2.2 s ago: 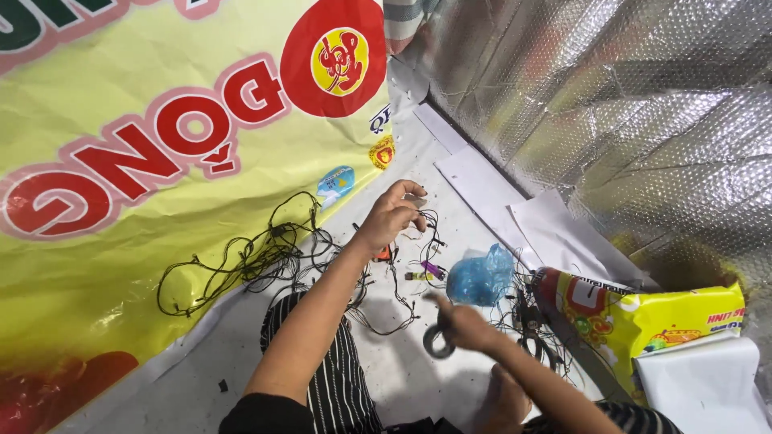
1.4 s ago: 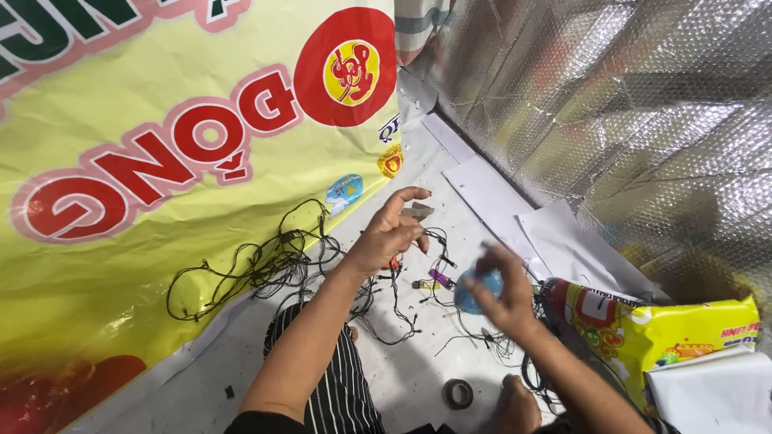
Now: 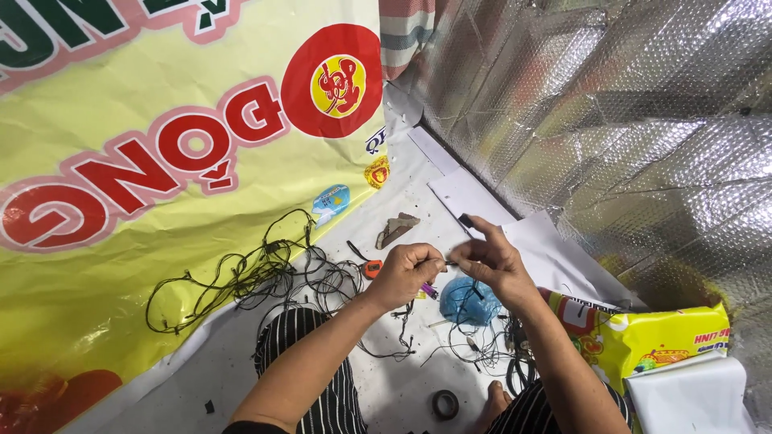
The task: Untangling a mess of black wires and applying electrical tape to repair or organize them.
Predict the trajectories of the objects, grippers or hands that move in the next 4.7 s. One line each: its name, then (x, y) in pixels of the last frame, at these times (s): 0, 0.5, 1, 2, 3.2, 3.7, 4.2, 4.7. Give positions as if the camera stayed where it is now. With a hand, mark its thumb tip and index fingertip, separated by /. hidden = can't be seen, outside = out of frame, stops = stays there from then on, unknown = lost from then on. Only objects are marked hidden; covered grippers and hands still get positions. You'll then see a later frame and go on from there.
short piece of black tape: (466, 221) (461, 271) (457, 269) (450, 263) (457, 266) (455, 264) (456, 266) (461, 267)
right hand: (461, 265)/(466, 217) (467, 271)/(456, 275) (461, 273)/(454, 273) (460, 270)/(449, 264) (453, 281)/(452, 263) (455, 277)/(457, 270) (459, 277)/(457, 273) (460, 275)/(457, 277)

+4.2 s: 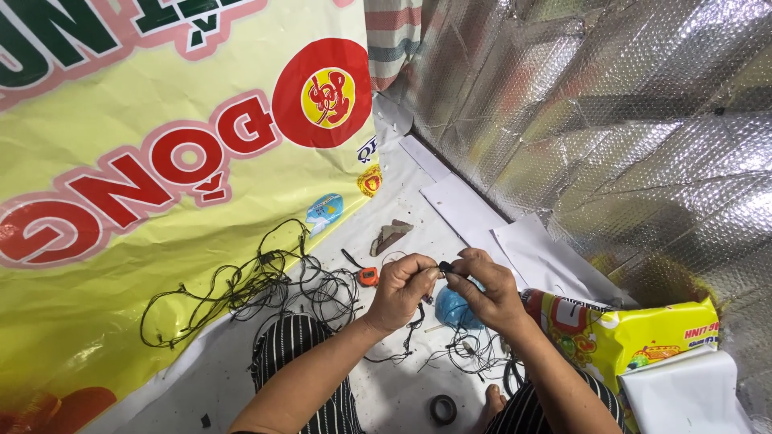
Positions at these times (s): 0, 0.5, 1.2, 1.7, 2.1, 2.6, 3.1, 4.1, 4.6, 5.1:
tangled black string-light wire: (438, 270) (441, 270) (444, 276) (448, 276) (449, 273) (446, 276) (443, 278) (436, 286) stops
left hand: (436, 269)/(437, 281) (438, 271)/(439, 284) (441, 278)/(442, 283) (438, 285)/(448, 279) (442, 281)/(447, 268) (439, 281)/(444, 271) (438, 281)/(439, 278) (434, 297)/(439, 294) (429, 298)/(437, 292) (427, 295)/(433, 297)
right hand: (448, 277)/(446, 274) (450, 276)/(446, 278) (455, 281)/(450, 285) (455, 281)/(456, 290) (455, 280)/(456, 289) (454, 281)/(454, 259) (455, 281)/(447, 278) (449, 288)/(439, 288) (446, 294)/(438, 293) (446, 291)/(445, 301)

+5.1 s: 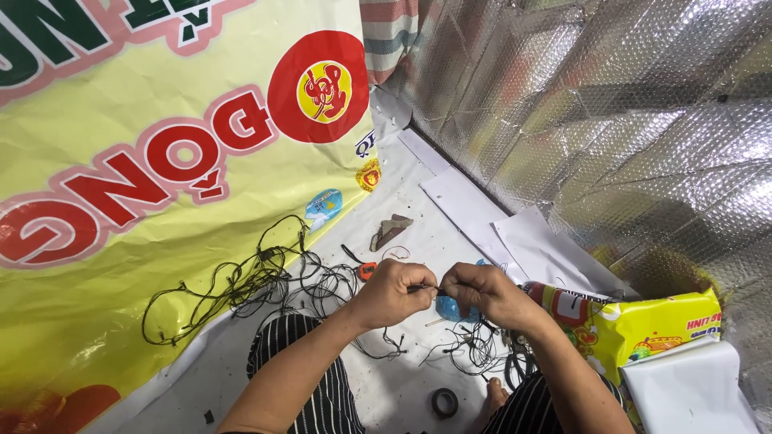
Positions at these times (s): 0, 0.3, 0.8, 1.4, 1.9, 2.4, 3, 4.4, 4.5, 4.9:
left hand: (430, 293)/(436, 296) (431, 289)/(429, 298) (437, 292)/(431, 307) (435, 298)/(430, 309) (434, 293)/(439, 296) (435, 289)/(437, 294) (435, 303)/(438, 308) (439, 285)/(439, 296) (435, 283)/(437, 293) (437, 277)/(437, 289)
right hand: (448, 289)/(448, 299) (446, 285)/(452, 299) (449, 291)/(454, 304) (445, 299)/(452, 308) (449, 295)/(447, 295) (457, 291)/(449, 290) (454, 297)/(444, 300) (463, 284)/(458, 298) (468, 278)/(456, 283) (451, 285)/(448, 284)

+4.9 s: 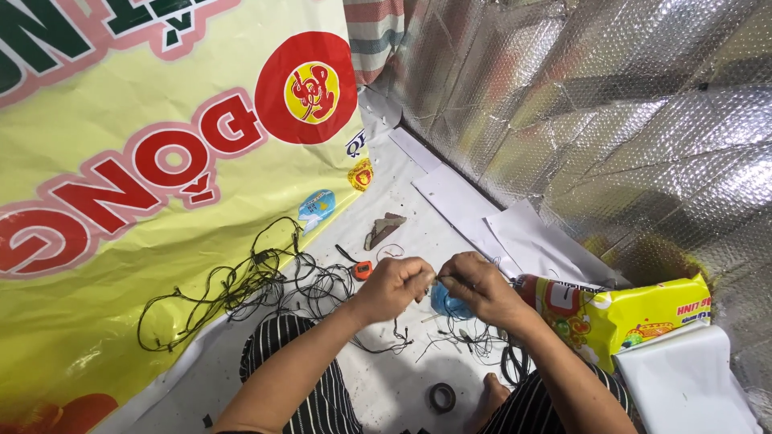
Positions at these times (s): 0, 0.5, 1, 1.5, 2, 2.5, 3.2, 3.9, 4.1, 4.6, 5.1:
tangled black string-light wire: (435, 278) (433, 215) (414, 167) (387, 181) (382, 224) (396, 272) (425, 239) (427, 251) (428, 251) (432, 235) (427, 218)
left hand: (429, 273)/(430, 286) (408, 229)/(412, 226) (378, 158)/(380, 159) (337, 157)/(339, 157) (297, 218)/(303, 217) (386, 242)/(397, 228) (412, 241)/(414, 249) (417, 243)/(422, 253) (423, 250)/(425, 258) (422, 231)/(424, 240) (421, 182)/(415, 198)
right hand: (444, 281)/(440, 280) (485, 236)/(481, 213) (487, 235)/(470, 190) (453, 252)/(455, 217) (466, 240)/(461, 244) (426, 263)/(423, 269) (443, 243)/(442, 247) (440, 253)/(439, 259) (437, 254)/(438, 259) (442, 240)/(441, 234) (436, 224)/(449, 193)

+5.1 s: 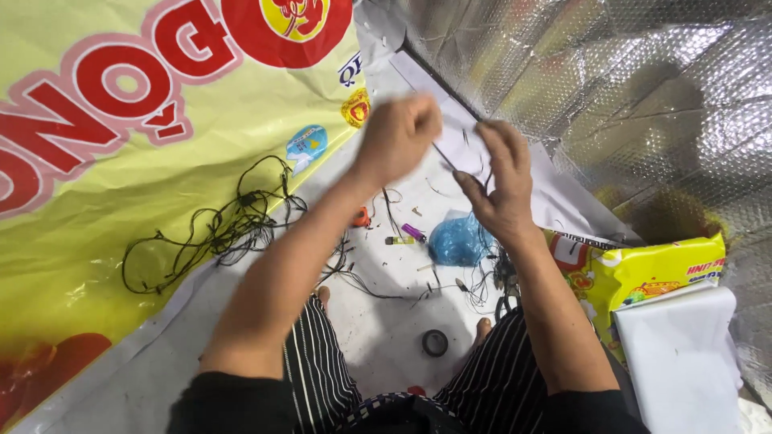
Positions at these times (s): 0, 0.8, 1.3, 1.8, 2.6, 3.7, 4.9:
tangled black string-light wire: (444, 158) (351, 195) (324, 196) (260, 219) (400, 166) (425, 208) (397, 160)
white paper sheet: (557, 199) (557, 199) (557, 199) (557, 199) (550, 170) (550, 188) (550, 188)
left hand: (441, 113)/(432, 132) (487, 13)/(486, 15) unknown
right hand: (454, 166)/(474, 129) (414, 190)/(486, 114) (476, 163)/(475, 160) (594, 143)/(592, 148) (559, 199)/(576, 181) (433, 202)/(430, 205) (457, 222)/(454, 210)

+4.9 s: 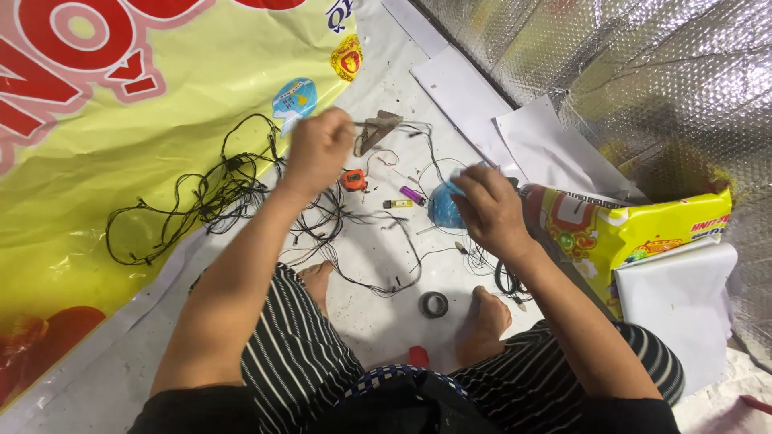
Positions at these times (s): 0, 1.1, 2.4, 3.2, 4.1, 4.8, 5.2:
black electrical tape roll: (434, 304) (428, 295) (408, 228) (407, 237) (405, 225) (408, 222) (398, 208)
tangled black string-light wire: (386, 125) (355, 144) (373, 280) (380, 283) stops
left hand: (349, 131)/(357, 137) (330, 156)/(339, 163) (407, 222)/(413, 214) (402, 227)/(410, 221) (398, 213)/(400, 210) (399, 214)/(403, 207) (392, 211)/(384, 187)
right hand: (452, 194)/(450, 180) (432, 308)/(431, 283) (398, 260)/(419, 196) (438, 232)/(431, 229) (422, 244)/(433, 220) (423, 244)/(433, 228) (442, 236)/(438, 232)

